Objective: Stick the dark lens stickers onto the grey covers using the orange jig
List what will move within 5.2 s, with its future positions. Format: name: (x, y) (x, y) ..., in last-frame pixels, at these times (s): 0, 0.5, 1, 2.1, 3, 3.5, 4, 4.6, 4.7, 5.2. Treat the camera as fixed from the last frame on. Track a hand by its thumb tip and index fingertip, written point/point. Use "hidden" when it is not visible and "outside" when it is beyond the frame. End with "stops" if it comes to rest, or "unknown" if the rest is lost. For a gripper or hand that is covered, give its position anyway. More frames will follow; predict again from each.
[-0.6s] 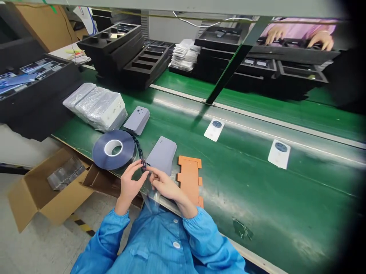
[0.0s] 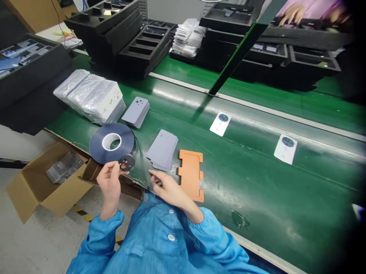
dark round lens sticker: (127, 162) (187, 173) (193, 161) stops
left hand: (119, 163)/(122, 164) (179, 169)/(179, 173) (186, 171)/(187, 163) (186, 172)/(188, 164) (185, 175)/(187, 165) (187, 176)/(187, 164) (186, 177)/(186, 164) (186, 176)/(185, 167) (182, 170)/(180, 165) (156, 146)/(150, 146)
right hand: (155, 186)/(147, 171) (191, 172)/(188, 168) (198, 163)/(194, 157) (199, 163)/(195, 156) (199, 163)/(195, 157) (198, 161)/(192, 157) (197, 159)/(194, 156) (199, 158)/(197, 156) (200, 158)/(197, 156) (204, 157)/(201, 156)

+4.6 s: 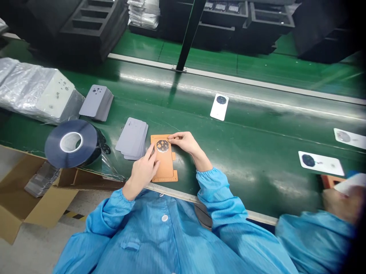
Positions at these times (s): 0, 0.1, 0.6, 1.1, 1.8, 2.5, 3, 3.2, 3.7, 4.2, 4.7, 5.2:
dark round lens sticker: (162, 146) (162, 146) (162, 146) hidden hidden hidden (143, 144) (140, 136) (172, 88) (174, 92) stops
grey and white phone cover: (130, 137) (130, 137) (130, 133) (162, 151) (164, 157) (163, 157) (145, 156) (143, 149) (172, 97) stops
left hand: (157, 161)/(157, 152) (151, 156)/(151, 151) (121, 138)/(116, 139) (158, 166)/(152, 152) (162, 180)/(166, 169) (164, 177)/(165, 166) (145, 157)/(140, 147) (139, 155)/(133, 144) (108, 164)/(107, 166) (124, 169)/(123, 175) (105, 163)/(105, 161) (112, 163)/(114, 162)
right hand: (168, 140)/(168, 139) (168, 140)/(168, 139) (171, 138)/(171, 138) (168, 142)/(165, 129) (163, 152)/(164, 138) (166, 159)/(170, 145) (157, 169)/(156, 156) (155, 161)/(154, 148) (178, 104)/(179, 102) (130, 144)/(132, 146) (123, 160)/(121, 166) (125, 160)/(120, 162)

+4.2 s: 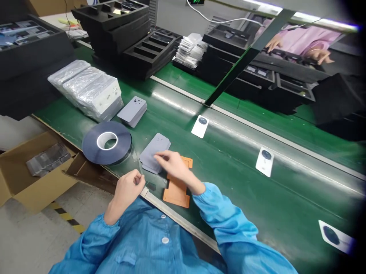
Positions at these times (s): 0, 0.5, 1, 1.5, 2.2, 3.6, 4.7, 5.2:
dark round lens sticker: hidden (140, 165) (139, 165) (151, 170) (184, 165) (182, 166) (184, 168) (185, 168)
left hand: (142, 177)/(139, 183) (125, 164)/(125, 163) (135, 168)/(135, 167) (145, 168)/(142, 169) (174, 176)/(176, 168) (174, 179)/(178, 169) (175, 182)/(177, 169) (157, 164)/(154, 157)
right hand: (156, 155)/(155, 157) (145, 168)/(140, 173) (146, 168)/(140, 168) (157, 168)/(153, 164) (188, 167)/(184, 161) (188, 167)/(183, 162) (189, 172)/(188, 168) (191, 173)/(192, 171)

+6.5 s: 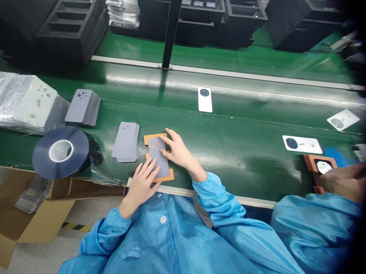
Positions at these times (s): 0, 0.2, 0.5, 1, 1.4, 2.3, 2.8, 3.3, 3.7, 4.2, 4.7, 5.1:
dark round lens sticker: hidden hidden hidden hidden (136, 145) (154, 90) (165, 89) stops
grey and white phone cover: (158, 158) (159, 158) (158, 159) (155, 158) (138, 157) (155, 98) (166, 96) stops
dark round lens sticker: hidden hidden hidden hidden hidden hidden (104, 155) (104, 158) (95, 157) (157, 149) (158, 145) (157, 145)
left hand: (158, 180)/(161, 167) (157, 179)/(161, 167) (158, 180)/(161, 167) (148, 168)/(144, 156) (137, 159)/(137, 157) (96, 171)/(99, 168) (108, 159)/(106, 154) (99, 162)/(103, 161) (91, 162)/(93, 165) (146, 154)/(145, 157) (151, 159)/(150, 151) (154, 158)/(153, 148)
right hand: (163, 150)/(158, 136) (160, 155)/(152, 143) (157, 156)/(150, 147) (158, 165)/(158, 149) (150, 169)/(147, 154) (161, 103)/(164, 100) (107, 157)/(106, 158) (110, 158)/(105, 159) (110, 151)/(109, 154) (160, 145)/(157, 144) (162, 141)/(160, 140) (162, 141)/(159, 141)

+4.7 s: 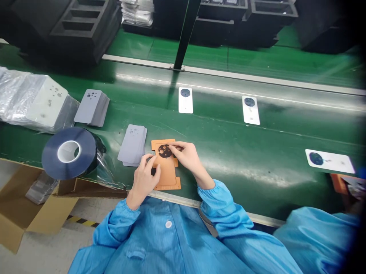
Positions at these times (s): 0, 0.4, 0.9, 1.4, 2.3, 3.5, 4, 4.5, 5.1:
grey and white phone cover: (131, 144) (131, 144) (131, 144) (131, 144) (131, 144) (169, 165) (165, 166) (163, 164) (161, 168)
left hand: (158, 165)/(157, 156) (160, 164)/(160, 153) (160, 164)/(160, 153) (160, 164)/(162, 155) (160, 168)/(159, 155) (159, 182)/(155, 169) (162, 189)/(167, 180) (162, 189)/(167, 180) (158, 183)/(158, 174)
right hand: (170, 147)/(167, 146) (170, 147)/(166, 146) (169, 147)/(164, 145) (170, 148)/(165, 146) (168, 147)/(166, 144) (169, 152)/(166, 140) (162, 152)/(157, 143) (158, 168)/(156, 152) (167, 171)/(167, 157)

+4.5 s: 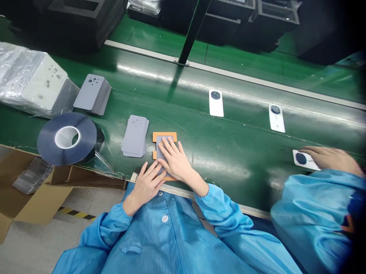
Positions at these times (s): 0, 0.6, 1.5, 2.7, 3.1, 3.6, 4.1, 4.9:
grey and white phone cover: (165, 155) (165, 157) (171, 97) (171, 91) stops
dark round lens sticker: hidden hidden hidden hidden (110, 155) (98, 156) (142, 156) (165, 143)
left hand: (162, 180)/(167, 172) (159, 173)/(160, 164) (102, 156)/(104, 154) (117, 165)/(121, 165) (110, 160)/(106, 156) (91, 159)/(95, 158) (136, 154)/(138, 153) (162, 157)/(161, 147)
right hand: (158, 160)/(157, 144) (168, 163)/(168, 149) (177, 106)/(177, 101) (115, 151)/(109, 151) (118, 159)/(110, 158) (125, 161)/(116, 158) (148, 152)/(145, 149) (171, 141)/(168, 139)

